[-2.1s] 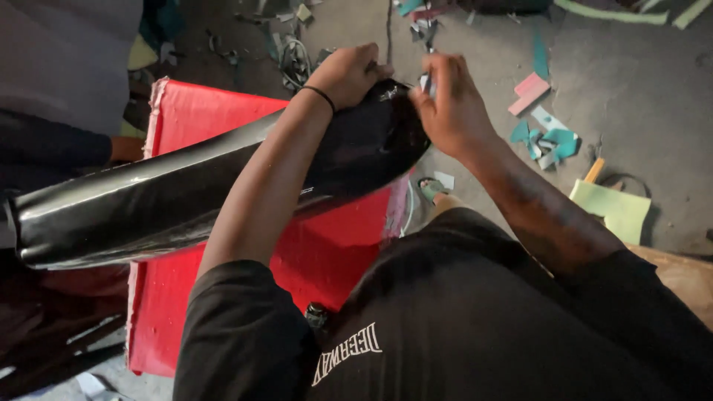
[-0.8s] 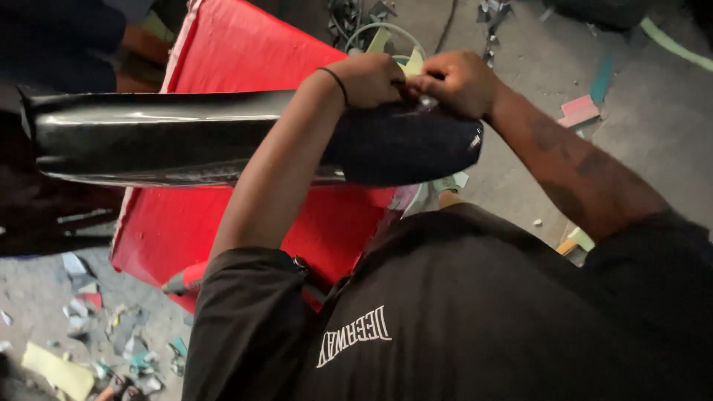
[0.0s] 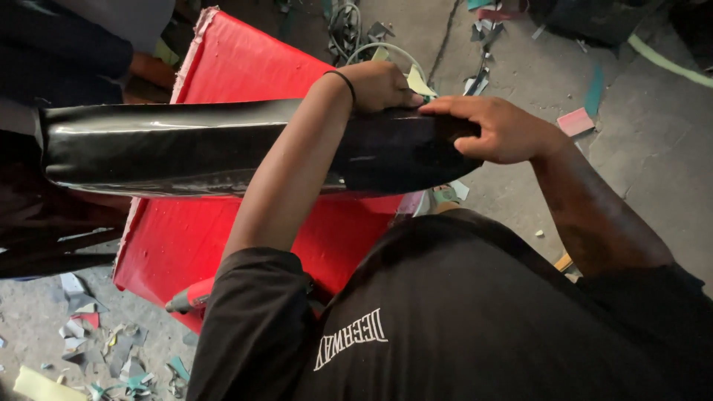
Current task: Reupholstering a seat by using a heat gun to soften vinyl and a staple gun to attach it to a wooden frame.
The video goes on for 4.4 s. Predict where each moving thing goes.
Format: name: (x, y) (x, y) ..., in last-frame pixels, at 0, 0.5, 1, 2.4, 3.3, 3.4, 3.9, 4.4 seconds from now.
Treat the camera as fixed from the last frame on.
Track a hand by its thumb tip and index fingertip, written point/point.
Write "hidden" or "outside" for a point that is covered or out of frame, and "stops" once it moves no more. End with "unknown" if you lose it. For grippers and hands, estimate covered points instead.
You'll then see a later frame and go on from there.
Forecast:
wooden seat frame covered in black vinyl: (258, 148) (265, 150) (263, 161) (261, 175) (294, 194) (294, 194) (302, 192) (295, 188)
black pneumatic staple gun: (306, 292) (306, 292) (306, 292) (306, 292) (344, 306) (349, 296) (356, 279) (379, 273)
left hand: (421, 102)/(396, 106) (399, 102)/(396, 104) (371, 51)/(355, 52) (397, 231)/(386, 207) (371, 317)/(368, 324) (369, 307)/(366, 313) (378, 293)/(375, 301) (407, 287)/(406, 297)
right hand: (456, 142)/(421, 108) (392, 128)/(402, 65) (392, 125)/(409, 130) (369, 140)/(390, 140) (394, 222)/(409, 221) (394, 222)/(409, 220) (397, 222)/(409, 220) (390, 223)/(399, 218)

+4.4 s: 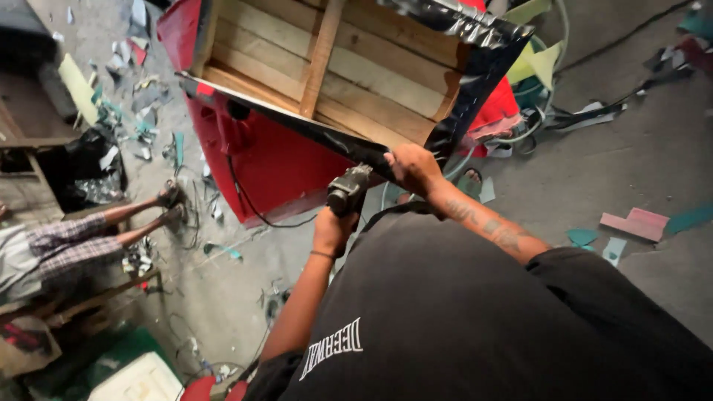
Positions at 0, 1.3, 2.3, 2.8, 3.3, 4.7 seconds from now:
wooden seat frame covered in black vinyl: (332, 58) (333, 77) (320, 78) (330, 71) (337, 80) (329, 73)
black pneumatic staple gun: (349, 190) (388, 215) (352, 226) (395, 214) (411, 214) (298, 161)
left hand: (355, 215)/(348, 221) (393, 240)/(380, 240) (352, 244)/(348, 234) (391, 237)/(380, 232) (401, 229)/(396, 218) (323, 183)/(319, 179)
right hand: (386, 157)/(397, 160) (396, 158)/(401, 157) (420, 187)/(455, 164) (426, 182)/(463, 146) (449, 140)/(447, 135) (430, 192)/(437, 185)

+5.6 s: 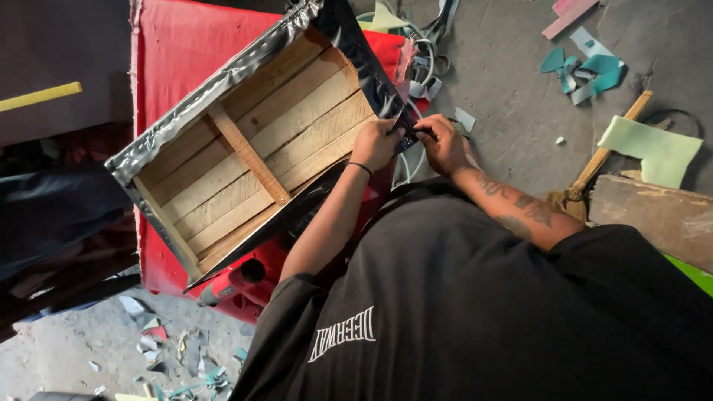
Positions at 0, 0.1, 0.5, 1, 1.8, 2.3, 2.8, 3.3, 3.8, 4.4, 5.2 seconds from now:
wooden seat frame covered in black vinyl: (254, 150) (252, 147) (254, 143) (249, 143) (256, 134) (261, 133) (263, 136) (262, 128) (261, 134) stops
black pneumatic staple gun: (306, 217) (306, 217) (306, 217) (313, 226) (320, 237) (384, 209) (413, 157) (411, 153) (413, 150) (414, 141) (386, 174)
left hand: (406, 131)/(402, 132) (405, 125)/(398, 126) (403, 117)/(392, 114) (395, 100)/(384, 105) (326, 246)/(302, 223) (411, 229)/(403, 230) (415, 188)/(410, 189) (421, 179)/(417, 182) (427, 169)/(423, 176) (435, 157)/(430, 169) (413, 209)/(396, 200)
right hand: (414, 129)/(415, 125) (415, 128)/(416, 125) (414, 118)/(415, 117) (398, 102)/(399, 80) (392, 97)/(387, 54) (394, 102)/(376, 68) (390, 101)/(378, 68) (393, 93)/(381, 61) (391, 96)/(380, 64) (388, 90)/(378, 64) (405, 116)/(388, 74)

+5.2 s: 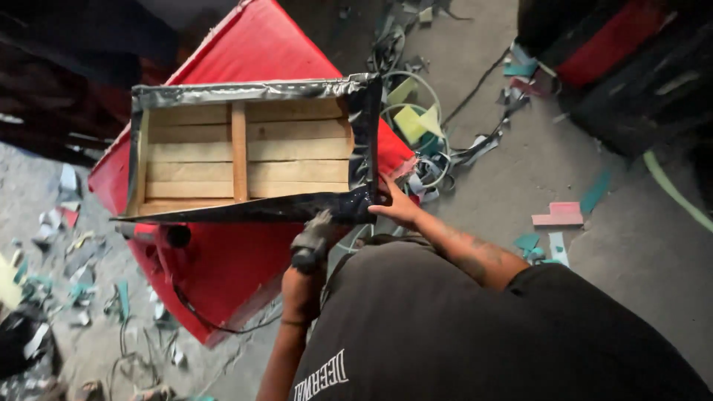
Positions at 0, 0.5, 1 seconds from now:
wooden seat frame covered in black vinyl: (247, 150) (234, 164) (230, 165)
black pneumatic staple gun: (312, 243) (228, 275) (248, 264)
left hand: (314, 281)/(307, 265) (242, 278)/(239, 287) (250, 301)/(246, 308)
right hand: (360, 211)/(374, 174) (373, 204)/(377, 187) (416, 244)/(410, 215)

